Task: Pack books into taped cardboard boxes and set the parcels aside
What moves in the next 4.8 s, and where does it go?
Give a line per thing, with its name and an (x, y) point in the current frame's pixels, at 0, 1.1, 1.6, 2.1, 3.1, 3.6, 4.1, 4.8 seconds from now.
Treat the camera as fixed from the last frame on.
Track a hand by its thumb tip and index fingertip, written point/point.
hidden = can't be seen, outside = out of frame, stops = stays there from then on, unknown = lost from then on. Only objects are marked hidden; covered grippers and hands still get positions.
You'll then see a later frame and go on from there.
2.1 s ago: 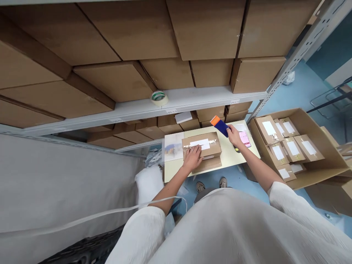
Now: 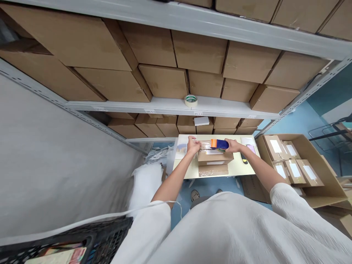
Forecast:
orange and blue tape dispenser: (219, 144) (213, 144) (214, 145) (213, 145) (213, 148) (218, 148) (237, 147) (249, 148)
left hand: (200, 143)/(195, 139) (194, 150)/(190, 148) (196, 149)/(196, 149) (198, 153)/(198, 152) (204, 154)/(202, 144) stops
right hand: (225, 151)/(225, 146) (220, 149)/(220, 145) (219, 150)/(220, 145) (219, 149)/(220, 145) (220, 151)/(219, 146) (226, 153)/(224, 147) (243, 152)/(242, 148) (256, 152)/(254, 149)

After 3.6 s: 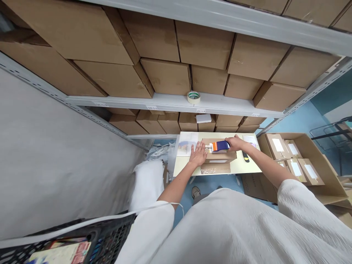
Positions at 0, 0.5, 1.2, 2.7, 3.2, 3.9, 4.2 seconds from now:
orange and blue tape dispenser: (221, 146) (239, 145) (251, 146) (239, 151) (240, 148) (240, 156) (240, 156)
left hand: (206, 152)/(206, 142) (206, 152)/(204, 144) (205, 152)/(203, 143) (208, 153)/(201, 144) (211, 151)/(207, 142) (217, 153)/(211, 143) (213, 143)/(206, 135)
right hand: (229, 151)/(226, 145) (246, 150)/(244, 146) (258, 151)/(256, 147) (239, 155)/(240, 155) (239, 148)/(237, 145) (222, 154)/(224, 145) (233, 143)/(237, 138)

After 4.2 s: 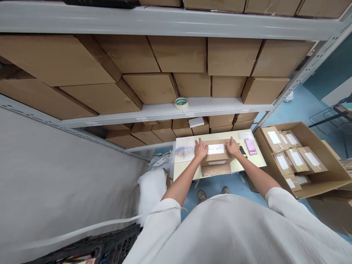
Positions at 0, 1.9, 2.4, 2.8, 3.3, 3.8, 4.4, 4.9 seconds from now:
left hand: (207, 145)/(200, 138) (200, 149)/(197, 143) (208, 149)/(214, 147) (206, 157)/(203, 145) (203, 166)/(199, 148) (203, 161)/(197, 148) (178, 153)/(171, 151) (179, 155)/(172, 153)
right hand: (227, 142)/(231, 137) (232, 142)/(230, 142) (222, 145)/(218, 145) (226, 145)/(228, 140) (225, 157)/(220, 136) stops

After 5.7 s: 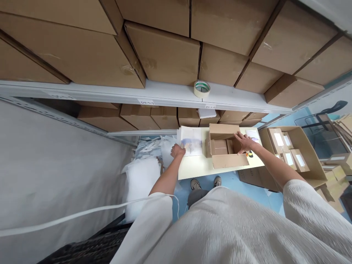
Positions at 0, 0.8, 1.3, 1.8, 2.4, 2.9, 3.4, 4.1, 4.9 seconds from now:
small cardboard box: (226, 147) (225, 146) (228, 146) (232, 144) (233, 146) (232, 146) (232, 147) (229, 143) (230, 145)
white illustrated book: (191, 142) (200, 122) (231, 139) (232, 144) (232, 144) (232, 144) hidden hidden hidden
left hand: (185, 149)/(180, 147) (183, 135)/(175, 130) (218, 137)/(218, 133) (219, 135)/(220, 134) (216, 141)/(210, 141) (219, 155)/(217, 148) (216, 143)/(208, 137) (226, 154)/(226, 143) (225, 153)/(225, 143)
right hand: (237, 155)/(234, 134) (235, 154)/(232, 133) (237, 153)/(240, 131) (240, 146)/(243, 130) (253, 134)/(248, 135) (244, 141)/(244, 134) (248, 134)/(242, 135) (240, 143)/(237, 136) (238, 154)/(239, 152)

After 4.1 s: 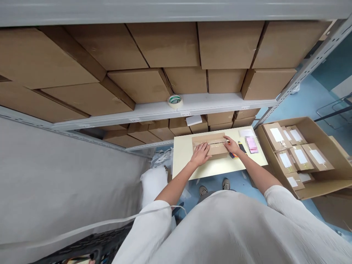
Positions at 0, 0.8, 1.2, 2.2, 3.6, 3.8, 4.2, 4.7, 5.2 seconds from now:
orange and blue tape dispenser: (232, 155) (233, 148) (235, 147) (217, 137) (220, 139) (219, 139) (213, 138) (216, 137) (212, 139)
left hand: (211, 156)/(211, 145) (210, 155)/(210, 145) (210, 155)/(211, 145) (207, 154)/(209, 146) (210, 139)/(204, 134) (209, 139)/(204, 134) (204, 137)/(198, 133) (187, 141)/(181, 138) (185, 143)/(180, 140)
right hand: (224, 143)/(223, 137) (231, 155)/(233, 153) (237, 151)/(237, 151) (224, 132)/(224, 134) (225, 131)/(227, 136) (222, 132)/(227, 137) (217, 132)/(223, 137) stops

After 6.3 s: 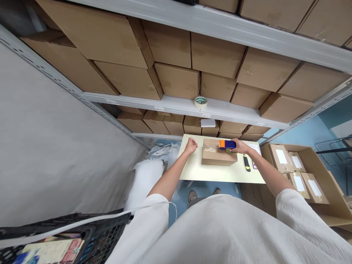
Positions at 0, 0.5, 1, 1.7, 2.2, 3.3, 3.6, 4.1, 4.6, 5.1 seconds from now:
orange and blue tape dispenser: (227, 145) (225, 146) (225, 145) (225, 147) (248, 149) (240, 151) (243, 149) (246, 127) (226, 109) (227, 108)
left hand: (198, 145)/(194, 141) (200, 148)/(194, 145) (202, 149)/(199, 147) (210, 154)/(210, 141) stops
right hand: (229, 151)/(228, 143) (228, 151)/(227, 144) (228, 151)/(226, 144) (229, 151)/(230, 146) (250, 153)/(251, 150) (242, 154)/(241, 151) (244, 155)/(247, 153) (251, 128)/(248, 127) (231, 112)/(230, 107) (238, 118)/(238, 112)

